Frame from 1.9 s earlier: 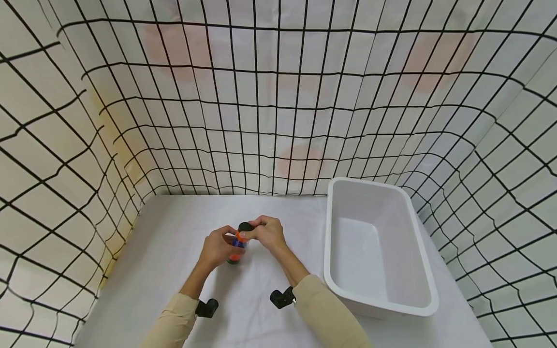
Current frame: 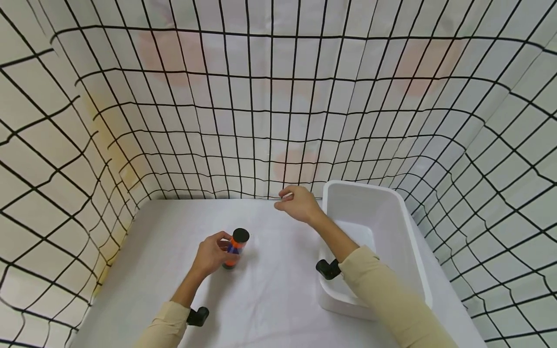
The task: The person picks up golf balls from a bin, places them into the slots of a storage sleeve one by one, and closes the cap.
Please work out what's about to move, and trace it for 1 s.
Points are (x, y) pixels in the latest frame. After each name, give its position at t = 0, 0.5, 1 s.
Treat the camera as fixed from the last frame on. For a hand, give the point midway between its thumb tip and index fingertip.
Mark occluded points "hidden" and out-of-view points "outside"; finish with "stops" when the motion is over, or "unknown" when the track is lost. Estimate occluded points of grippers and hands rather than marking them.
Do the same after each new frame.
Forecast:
clear golf ball sleeve with balls: (234, 251) (236, 251) (249, 241)
orange golf ball: (238, 243) (240, 243) (252, 232)
black round cap: (241, 235) (244, 235) (254, 223)
left hand: (241, 248) (244, 249) (256, 236)
right hand: (281, 200) (319, 201) (342, 202)

